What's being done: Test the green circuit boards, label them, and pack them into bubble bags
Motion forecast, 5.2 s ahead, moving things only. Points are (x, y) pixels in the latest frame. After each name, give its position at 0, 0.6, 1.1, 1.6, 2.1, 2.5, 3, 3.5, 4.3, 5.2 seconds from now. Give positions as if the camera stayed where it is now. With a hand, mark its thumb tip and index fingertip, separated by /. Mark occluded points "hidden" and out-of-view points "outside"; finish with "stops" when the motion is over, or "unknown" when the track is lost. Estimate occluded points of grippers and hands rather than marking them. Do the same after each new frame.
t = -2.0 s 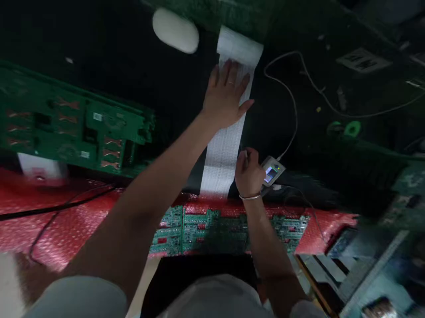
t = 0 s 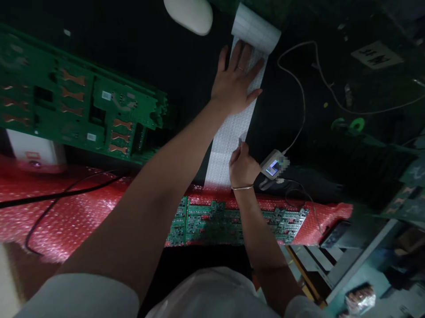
roll of white label strip: (238, 104) (237, 103) (237, 103) (237, 104) (237, 103) (237, 103) (237, 104) (237, 104) (236, 112) (234, 119)
small metal blade: (240, 143) (239, 149) (237, 155) (236, 161) (235, 165) (238, 167) (237, 169) (237, 171) (228, 180) (243, 170)
left hand: (265, 91)/(269, 62) (266, 91)/(266, 62) (268, 92)/(265, 63) (268, 92)/(265, 63) (260, 91)/(263, 59) (260, 91)/(264, 60) (261, 91)/(264, 61) (262, 90)/(265, 61) (262, 105)/(261, 68) (239, 101)/(247, 68)
right hand: (240, 149)/(242, 145) (238, 156)/(240, 152) (236, 163)/(238, 157) (235, 168)/(236, 163) (234, 173)/(235, 167) (236, 173)/(237, 167) (236, 178)/(236, 166) (237, 175)/(236, 163) (227, 188)/(223, 179) (246, 175)/(239, 169)

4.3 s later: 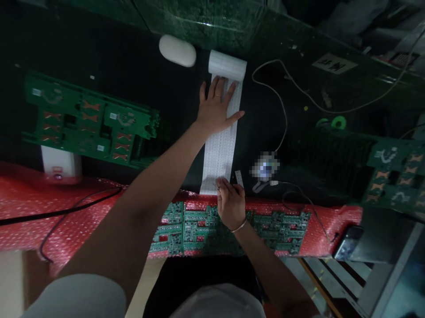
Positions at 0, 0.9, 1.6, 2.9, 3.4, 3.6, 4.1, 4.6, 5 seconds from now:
roll of white label strip: (222, 122) (222, 128) (220, 130) stops
small metal blade: (220, 184) (230, 172) (235, 95) (229, 92) (227, 91) (227, 92) (227, 95) (227, 101) (227, 107)
left hand: (243, 113)/(239, 84) (224, 112)/(227, 85) (222, 105)/(226, 80) (222, 104)/(224, 87) (223, 103)/(225, 85) (224, 103)/(225, 84) (223, 102)/(226, 86) stops
right hand: (219, 191)/(215, 183) (233, 176)/(228, 172) (234, 98)/(235, 90) (229, 99)/(229, 91) (227, 98)/(228, 92) (227, 99)/(229, 93) (227, 103)/(229, 96) (225, 108)/(229, 102) (226, 115)/(229, 108)

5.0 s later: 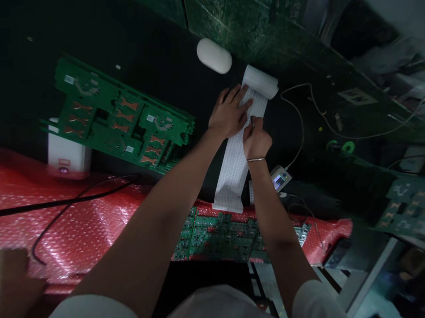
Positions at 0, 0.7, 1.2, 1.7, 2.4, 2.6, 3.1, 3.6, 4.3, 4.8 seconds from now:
small metal blade: (252, 118) (249, 131) (247, 138) (245, 146) (242, 155) (241, 158) (239, 166) (237, 172) (236, 180) (235, 184)
left hand: (250, 114)/(256, 101) (247, 115)/(257, 102) (245, 116)/(258, 102) (247, 118)/(260, 100) (246, 116)/(257, 101) (247, 118)/(260, 101) (247, 116)/(260, 103) (249, 118)/(262, 102) (247, 136)/(262, 104) (246, 137)/(262, 110)
right hand: (251, 126)/(253, 118) (248, 137)/(251, 130) (247, 144)/(249, 138) (245, 152)/(246, 145) (242, 162)/(243, 155) (241, 166)/(242, 159) (239, 174)/(240, 167) (237, 180)/(238, 173) (236, 189)/(236, 181) (236, 192)/(236, 185)

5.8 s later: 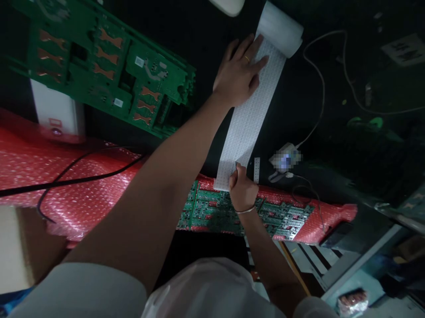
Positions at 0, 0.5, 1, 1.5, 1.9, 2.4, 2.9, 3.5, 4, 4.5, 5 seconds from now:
roll of white label strip: (252, 102) (255, 98) (259, 93) stops
small metal blade: (236, 164) (254, 142) (266, 118) (250, 139) (245, 139) (245, 138) (244, 145) (241, 152) (245, 152) (242, 151) (244, 153)
left hand: (259, 76)/(269, 60) (270, 75)/(276, 49) (254, 113)/(259, 109) (250, 120)/(263, 101) (250, 122)/(263, 104) (250, 124)/(262, 103) (251, 124)/(264, 103) (250, 123)/(264, 103) (251, 123)/(264, 102) (250, 124)/(267, 102) (250, 124)/(263, 104)
right hand: (236, 173)/(237, 166) (255, 149)/(251, 142) (266, 126)/(263, 121) (249, 145)/(249, 135) (245, 144)/(246, 136) (245, 145)/(246, 137) (243, 151)/(245, 143) (240, 158)/(242, 150) (245, 159)/(243, 149) (243, 156)/(242, 149) (240, 149)/(240, 145)

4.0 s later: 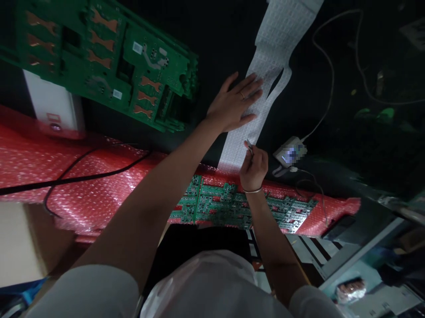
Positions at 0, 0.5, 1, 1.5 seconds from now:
right hand: (249, 153)/(247, 143) (247, 150)/(245, 142) (243, 143)/(243, 139) (244, 145)/(241, 141)

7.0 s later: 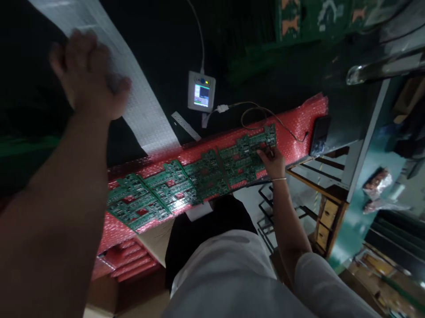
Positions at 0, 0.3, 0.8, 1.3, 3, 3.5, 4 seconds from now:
roll of white label strip: (120, 75) (108, 69) (102, 62) (85, 58) (104, 57) (89, 49) (94, 48)
small metal blade: (270, 152) (259, 146) (161, 151) hidden outside outside outside
left hand: (132, 81)/(113, 41) (126, 77)/(108, 42) (116, 79)/(106, 48) (53, 40)/(67, 32) outside outside outside
right hand: (258, 150)/(266, 155) (248, 144)/(249, 148) (159, 155)/(157, 148) (144, 143)/(144, 140) outside outside outside

